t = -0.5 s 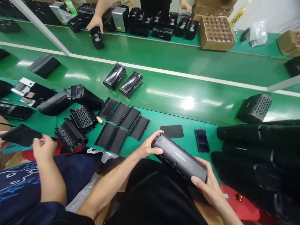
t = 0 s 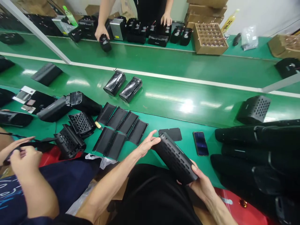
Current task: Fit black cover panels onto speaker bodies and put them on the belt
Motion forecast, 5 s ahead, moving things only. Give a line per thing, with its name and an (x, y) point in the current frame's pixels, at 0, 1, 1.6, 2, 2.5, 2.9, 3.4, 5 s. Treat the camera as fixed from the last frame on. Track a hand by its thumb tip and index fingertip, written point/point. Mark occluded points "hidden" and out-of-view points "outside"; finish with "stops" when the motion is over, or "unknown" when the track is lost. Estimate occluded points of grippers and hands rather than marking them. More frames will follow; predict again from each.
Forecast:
black speaker body: (175, 156) (168, 151) (171, 166) (172, 167) (170, 165) (168, 168) (168, 168) (206, 99)
black perforated cover panel: (175, 159) (160, 158) (170, 178) (170, 179) (169, 174) (168, 169) (168, 167) (209, 98)
left hand: (161, 139)/(159, 133) (177, 162)/(179, 137) (155, 167)/(153, 149) (159, 168)/(155, 149) (158, 160)/(154, 148) (158, 152)/(155, 150) (157, 149)/(156, 150) (49, 147)/(49, 153)
right hand: (190, 165)/(186, 159) (189, 150)/(187, 136) (187, 179)/(190, 160) (188, 179)/(190, 161) (185, 167)/(186, 159) (183, 164)/(182, 162) (183, 162)/(181, 165) (172, 120)/(174, 124)

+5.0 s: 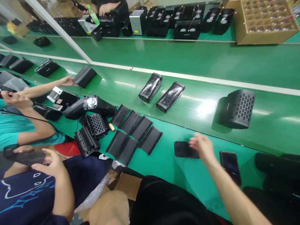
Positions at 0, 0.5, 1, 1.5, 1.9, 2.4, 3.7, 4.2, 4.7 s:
black perforated cover panel: (150, 141) (156, 144) (183, 165) (190, 180) (189, 173) (190, 179) (190, 180) (190, 179) (190, 177)
left hand: (66, 152)/(67, 155) (84, 162)/(88, 150) (136, 197)/(140, 166) (176, 154)/(179, 155) (168, 162)/(170, 158) (170, 161)/(165, 165) (171, 167)/(167, 165) (170, 165)/(166, 164) (167, 164)/(168, 159)
right hand: (193, 132)/(195, 137) (160, 145)/(161, 148) (189, 166)/(194, 172) (195, 172)/(198, 178) (206, 177)/(199, 175) (208, 178)/(199, 174) (208, 179)/(202, 176) (208, 178)/(203, 175) (210, 177)/(202, 175)

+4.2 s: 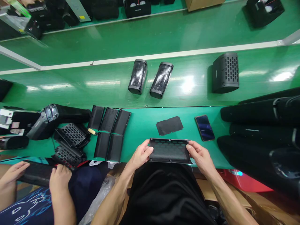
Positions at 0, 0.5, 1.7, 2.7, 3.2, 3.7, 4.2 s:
black perforated cover panel: (169, 151) (168, 150) (167, 148) (159, 133) (156, 134) (157, 140) (160, 141)
left hand: (153, 147)/(152, 147) (151, 147)/(153, 142) (153, 149)/(154, 140) unknown
right hand: (186, 145)/(184, 144) (187, 143)/(183, 144) (184, 144)/(182, 141) (175, 134)/(177, 140) (170, 132)/(174, 135) (171, 135)/(173, 136) (174, 135)/(177, 136)

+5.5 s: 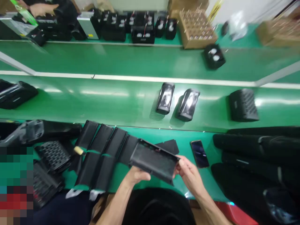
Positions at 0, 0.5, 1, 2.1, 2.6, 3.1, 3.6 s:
black speaker body: (188, 104) (189, 105) (224, 183) (164, 192) (166, 181) (172, 202) (176, 184)
black perforated cover panel: (154, 161) (142, 159) (145, 187) (160, 196) (163, 187) (170, 210) (176, 180)
left hand: (149, 176)/(155, 156) (131, 161)/(143, 150) (131, 173)/(153, 153) (156, 183)/(162, 155) (152, 167)/(153, 152) (159, 179)/(156, 163) (157, 166)/(161, 169)
right hand: (182, 158)/(174, 156) (185, 103)/(192, 101) (211, 174)/(181, 156) (163, 171)/(173, 140) (176, 193)/(190, 169) (191, 202)/(188, 180) (184, 183)/(182, 163)

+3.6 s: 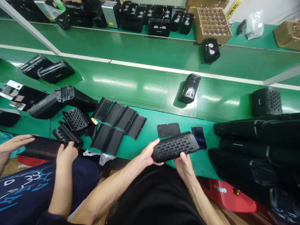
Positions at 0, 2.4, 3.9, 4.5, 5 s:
black speaker body: (176, 149) (171, 141) (189, 89) stops
black perforated cover panel: (176, 147) (172, 140) (191, 87) stops
black perforated cover panel: (136, 126) (136, 126) (163, 148) (166, 153) (168, 155)
left hand: (160, 139)/(162, 145) (159, 128)/(157, 121) (149, 125)/(154, 127) (153, 141)/(155, 133) (154, 148)/(153, 134)

